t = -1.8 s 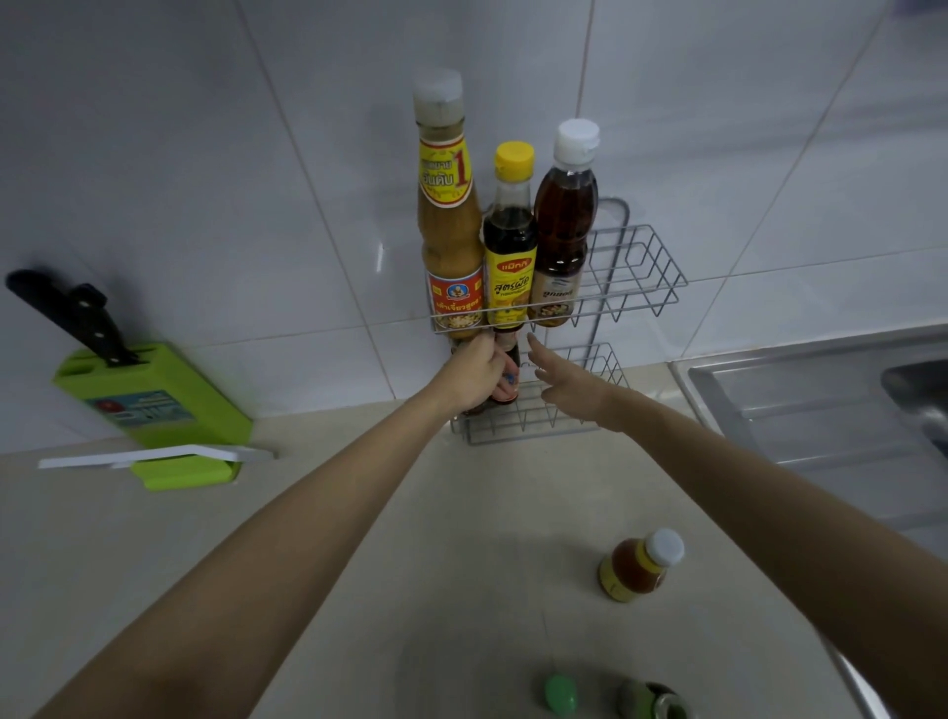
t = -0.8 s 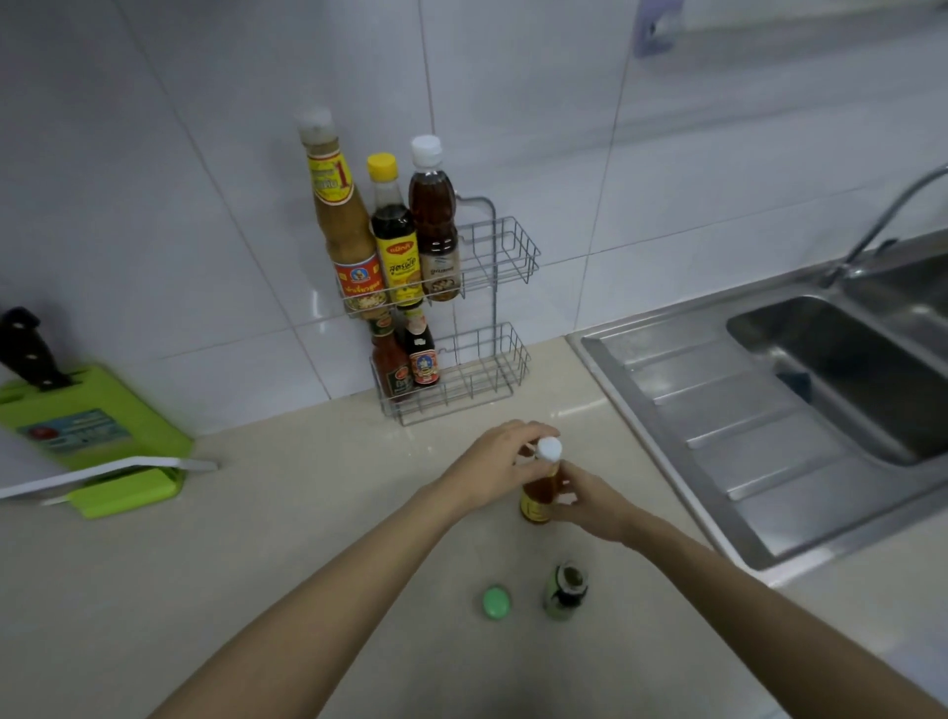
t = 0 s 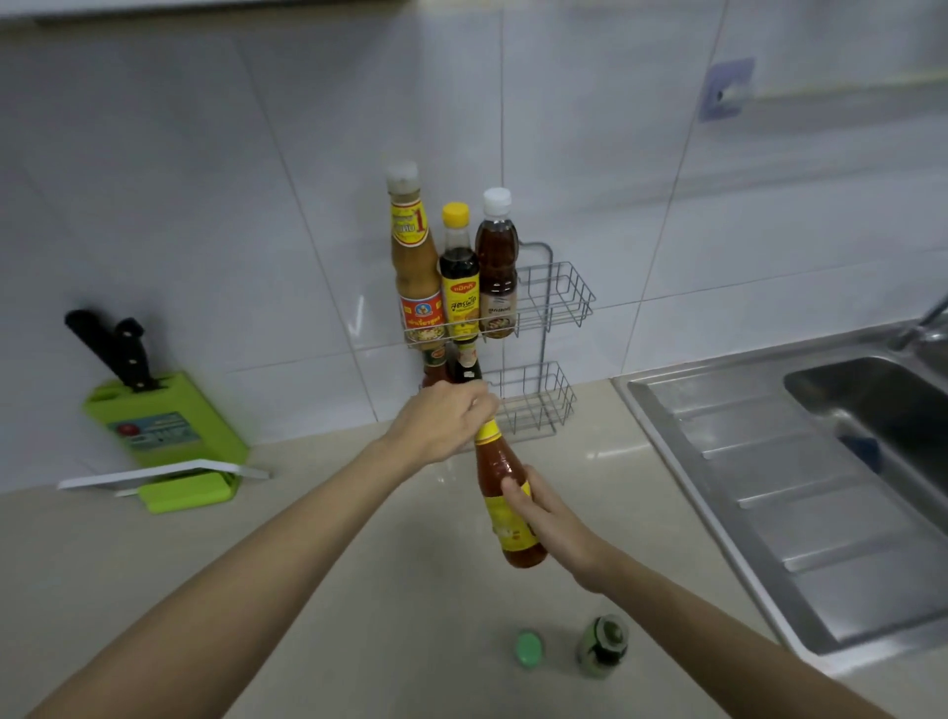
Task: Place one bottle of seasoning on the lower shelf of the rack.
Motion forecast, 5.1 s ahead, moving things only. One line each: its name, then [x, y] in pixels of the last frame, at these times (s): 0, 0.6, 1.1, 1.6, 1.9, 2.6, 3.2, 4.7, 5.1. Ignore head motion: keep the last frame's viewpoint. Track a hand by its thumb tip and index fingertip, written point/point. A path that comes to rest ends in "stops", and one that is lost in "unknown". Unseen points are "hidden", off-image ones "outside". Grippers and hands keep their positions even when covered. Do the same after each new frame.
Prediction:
chili sauce bottle with yellow label: [505, 491] [523, 506] [515, 497] [512, 500] [525, 512] [490, 482] [495, 483] [511, 493] [521, 493]
left hand: [494, 393]/[476, 415] [500, 408]/[482, 426] [485, 388]/[463, 410] [488, 392]/[465, 422] [496, 393]/[473, 423] [472, 373]/[464, 404] [486, 377]/[466, 396] [485, 339]/[475, 401] [494, 354]/[462, 403]
right hand: [496, 488]/[493, 470] [494, 527]/[501, 519] [488, 509]/[491, 510] [491, 500]/[489, 523] [517, 493]/[492, 536] [457, 512]/[469, 472] [469, 511]/[489, 482] [495, 515]/[461, 517] [507, 515]/[472, 515]

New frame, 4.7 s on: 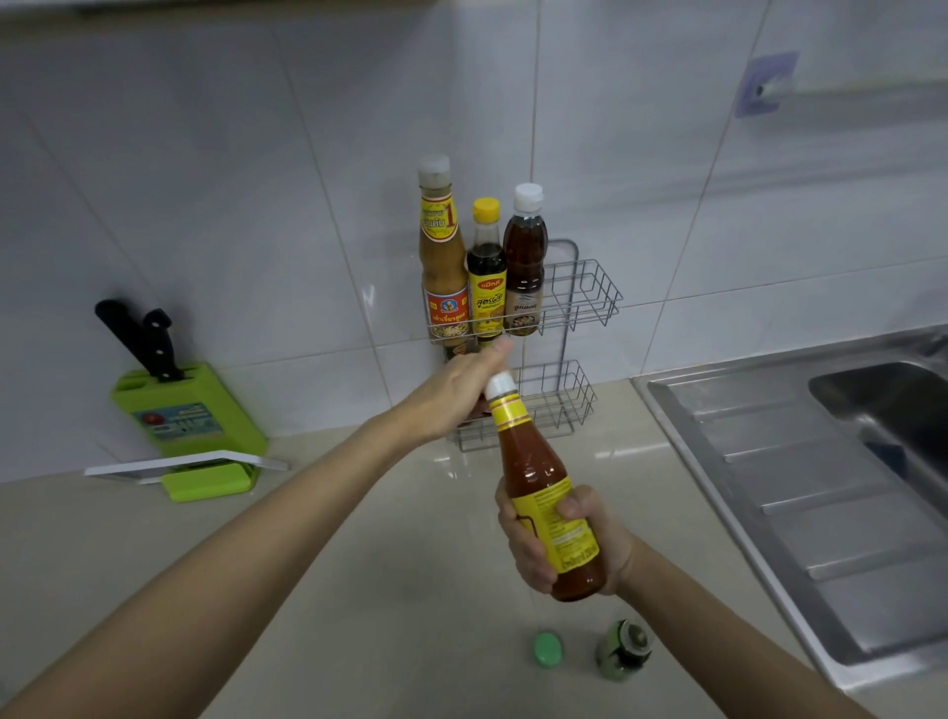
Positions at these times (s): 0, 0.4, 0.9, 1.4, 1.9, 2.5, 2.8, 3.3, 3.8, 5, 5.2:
chili sauce bottle with yellow label: [541, 494] [551, 494] [557, 499] [538, 492] [550, 476] [526, 417] [533, 399] [523, 378] [526, 385] [522, 374] [521, 373]
left hand: [518, 338]/[505, 400] [527, 354]/[491, 402] [527, 362]/[492, 409] [518, 351]/[489, 394] [550, 340]/[517, 373] [547, 366]/[524, 360] [542, 366]/[524, 360] [530, 366]/[516, 355] [532, 364]/[517, 354] [522, 341]/[517, 356] [518, 355]/[515, 354]
right hand: [528, 516]/[491, 517] [541, 517]/[503, 515] [545, 505]/[507, 518] [504, 483]/[501, 483] [535, 444]/[490, 471] [521, 447]/[525, 398] [534, 444]/[546, 379] [551, 420]/[542, 367] [554, 421]/[529, 377] [543, 403]/[536, 352] [538, 398]/[531, 354]

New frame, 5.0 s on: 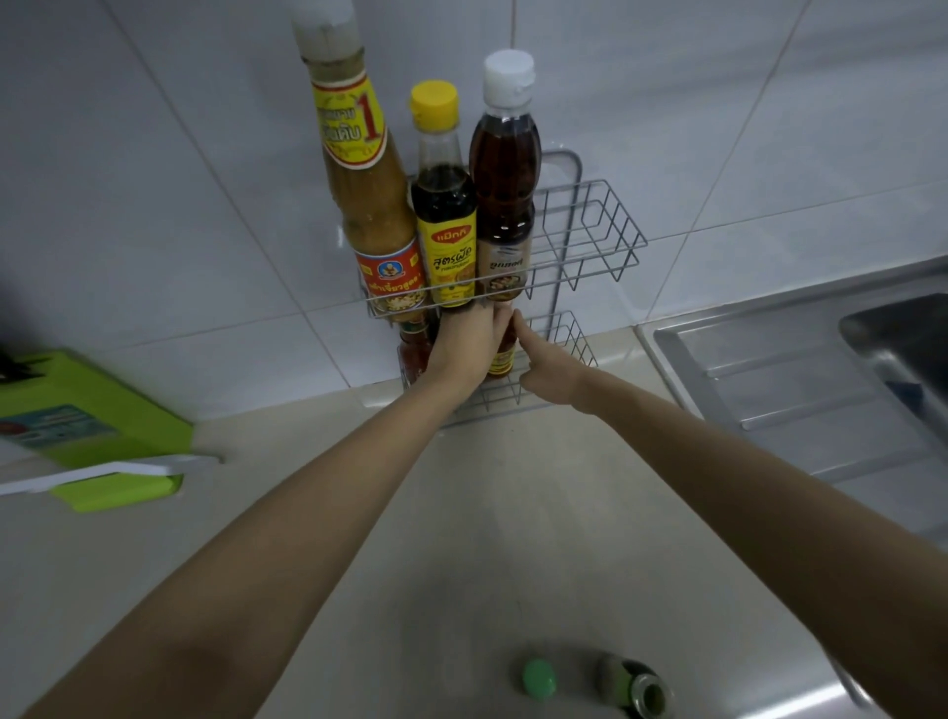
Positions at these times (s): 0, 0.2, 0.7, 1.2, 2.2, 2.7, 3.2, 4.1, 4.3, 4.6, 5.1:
chili sauce bottle with yellow label: [504, 347] [502, 345] [493, 323] stops
small dark bottle with green label: [633, 686] [633, 686] [633, 686] [633, 689] [556, 655] [561, 678] [553, 687] [572, 703] [563, 706] [566, 685] [570, 703]
green bottle cap: [539, 679] [539, 679] [539, 679] [542, 692] [537, 632] [560, 637] [545, 638] [551, 626] [537, 649] hidden hidden
left hand: [503, 303]/[496, 322] [498, 324]/[494, 320] [502, 573]/[509, 562] [536, 699]/[549, 670] [556, 652]/[552, 596] [562, 636]/[554, 592] [591, 635]/[570, 586] [528, 584]/[535, 612] [564, 609]/[536, 627] [552, 591]/[516, 649] [552, 585]/[516, 637]
right hand: [531, 380]/[520, 310] [525, 376]/[514, 315] [610, 493]/[563, 466] outside/[632, 679] [533, 691]/[543, 628] [539, 704]/[547, 658] [535, 705]/[539, 662] [551, 716]/[536, 661] [535, 716]/[536, 684] outside/[549, 692] outside/[557, 715]

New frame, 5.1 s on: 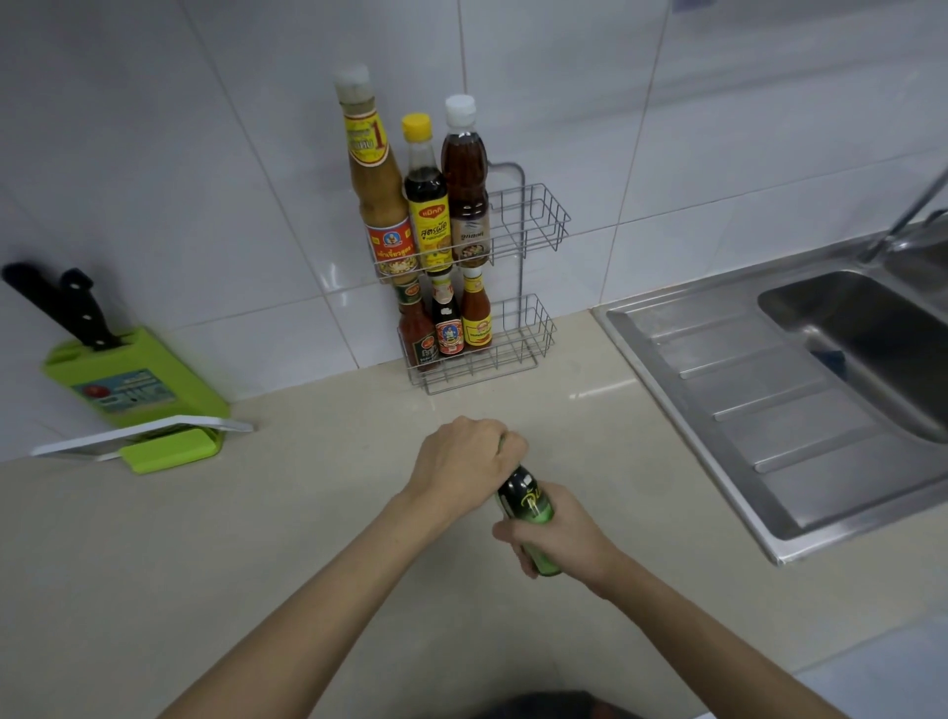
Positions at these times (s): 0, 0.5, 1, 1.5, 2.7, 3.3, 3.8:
small dark bottle with green label: [530, 517] [521, 508] [517, 505] [506, 466] [506, 317] stops
green bottle cap: hidden hidden hidden [499, 410] [503, 300] [508, 283] hidden
left hand: [512, 432]/[489, 467] [496, 446]/[480, 479] [500, 441]/[483, 475] [515, 394]/[504, 410] [507, 305]/[501, 291] [490, 298]/[502, 275] [492, 310]/[506, 278]
right hand: [500, 532]/[522, 529] [507, 536]/[524, 522] [505, 531]/[521, 520] [502, 473]/[502, 457] [526, 350]/[513, 309] [516, 333]/[505, 294] [517, 328]/[513, 289]

